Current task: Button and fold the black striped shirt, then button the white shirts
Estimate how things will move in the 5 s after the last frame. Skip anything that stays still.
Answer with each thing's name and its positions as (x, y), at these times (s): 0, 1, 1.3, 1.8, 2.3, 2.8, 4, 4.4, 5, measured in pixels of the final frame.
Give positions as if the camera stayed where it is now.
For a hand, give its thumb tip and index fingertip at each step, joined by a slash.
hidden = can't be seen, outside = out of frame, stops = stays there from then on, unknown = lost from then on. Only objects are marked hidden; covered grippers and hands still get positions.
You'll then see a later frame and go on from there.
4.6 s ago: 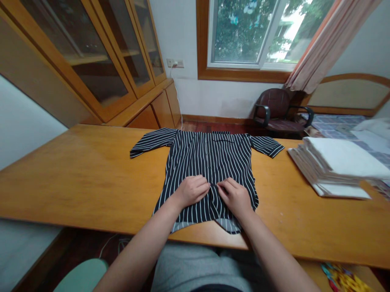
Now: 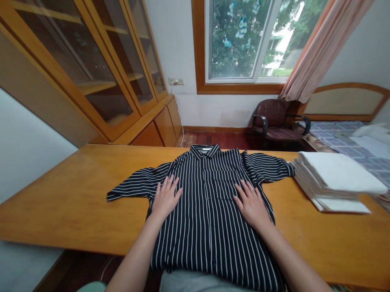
black striped shirt: (208, 206) (206, 206) (202, 206) (203, 209) (204, 219) stops
right hand: (236, 197)/(236, 185) (214, 167)/(214, 159) (217, 167)/(218, 159) (236, 175)/(239, 167) (241, 178)/(243, 173) (232, 174)/(230, 173) (230, 178)/(231, 167) (222, 184)/(220, 174) (202, 168)/(201, 166)

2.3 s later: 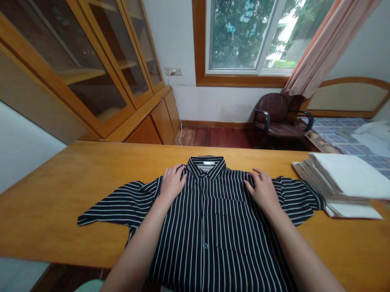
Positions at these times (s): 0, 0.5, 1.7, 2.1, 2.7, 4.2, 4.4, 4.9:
left hand: (184, 174)/(185, 167) (223, 166)/(219, 166) (192, 181)/(193, 169) (179, 175)/(178, 165) (179, 169)/(178, 172) (205, 181)/(207, 171) (208, 172)/(207, 169) (221, 165)/(221, 156)
right hand: (246, 180)/(248, 174) (236, 176)/(234, 174) (234, 180)/(235, 168) (225, 187)/(223, 175) (204, 169)/(203, 167) (228, 186)/(225, 175) (229, 189)/(226, 179) (229, 189)/(224, 178)

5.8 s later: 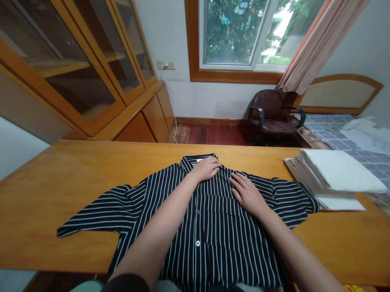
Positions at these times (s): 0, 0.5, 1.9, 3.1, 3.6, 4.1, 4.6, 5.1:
left hand: (218, 169)/(221, 166) (211, 170)/(215, 159) (182, 178)/(184, 168) (189, 175)/(187, 164) (181, 171)/(175, 161) (171, 172)/(169, 162) (203, 192)/(204, 177) (188, 178)/(186, 167)
right hand: (233, 190)/(229, 179) (246, 179)/(246, 171) (225, 183)/(223, 172) (207, 176)/(209, 165) (219, 171)/(222, 160) (237, 169)/(238, 160) (208, 188)/(209, 174) (222, 178)/(224, 166)

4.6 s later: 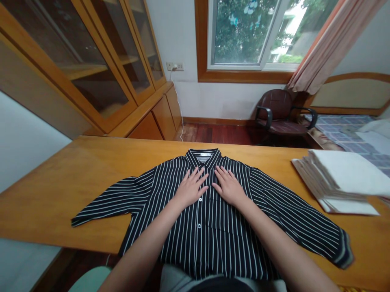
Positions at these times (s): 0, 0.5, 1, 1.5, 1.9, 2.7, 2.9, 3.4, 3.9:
black striped shirt: (202, 211) (202, 210) (201, 210) (201, 208) (202, 208) (203, 207) (202, 203) stops
left hand: (208, 188)/(210, 174) (194, 175)/(193, 164) (193, 166)/(195, 158) (195, 165)/(195, 155) (192, 164)/(193, 152) (192, 170)/(190, 160) unknown
right hand: (213, 184)/(214, 171) (227, 175)/(229, 164) (209, 172)/(210, 161) (220, 169)/(221, 159) (229, 174)/(228, 165) (229, 171)/(230, 161) (228, 167)/(228, 158) (241, 163)/(237, 157) (276, 183)/(283, 177)

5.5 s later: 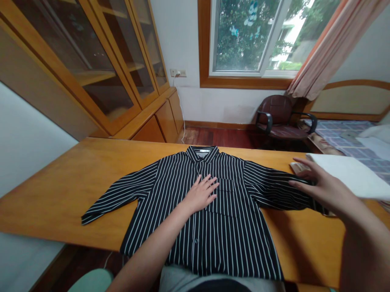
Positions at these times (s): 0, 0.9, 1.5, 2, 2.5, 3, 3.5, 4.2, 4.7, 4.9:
left hand: (217, 197)/(221, 185) (207, 199)/(205, 179) (194, 191)/(192, 178) (188, 190)/(191, 182) (217, 219)/(223, 206) (212, 225)/(221, 210) (203, 200)/(209, 191) (202, 202)/(206, 186) (199, 196)/(201, 181) (194, 187)/(194, 175)

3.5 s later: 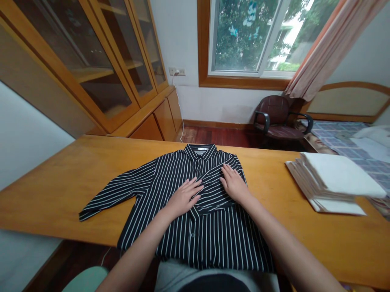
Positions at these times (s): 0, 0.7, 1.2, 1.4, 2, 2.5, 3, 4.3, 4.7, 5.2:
black striped shirt: (196, 202) (196, 202) (196, 201) (198, 202) (203, 200) stops
left hand: (200, 197)/(206, 188) (199, 199)/(203, 183) (196, 193)/(198, 179) (191, 185)/(191, 173) (185, 164)/(182, 156) (189, 163)/(188, 155) (219, 188)/(217, 174) (200, 166)/(199, 159) (194, 158)/(191, 151) (191, 156)/(187, 149)
right hand: (222, 179)/(222, 168) (216, 183)/(220, 172) (222, 176)/(226, 167) (224, 175)/(227, 166) (228, 173)/(232, 163) (228, 173)/(233, 163) (223, 176)/(225, 166) (227, 173)/(231, 164) stops

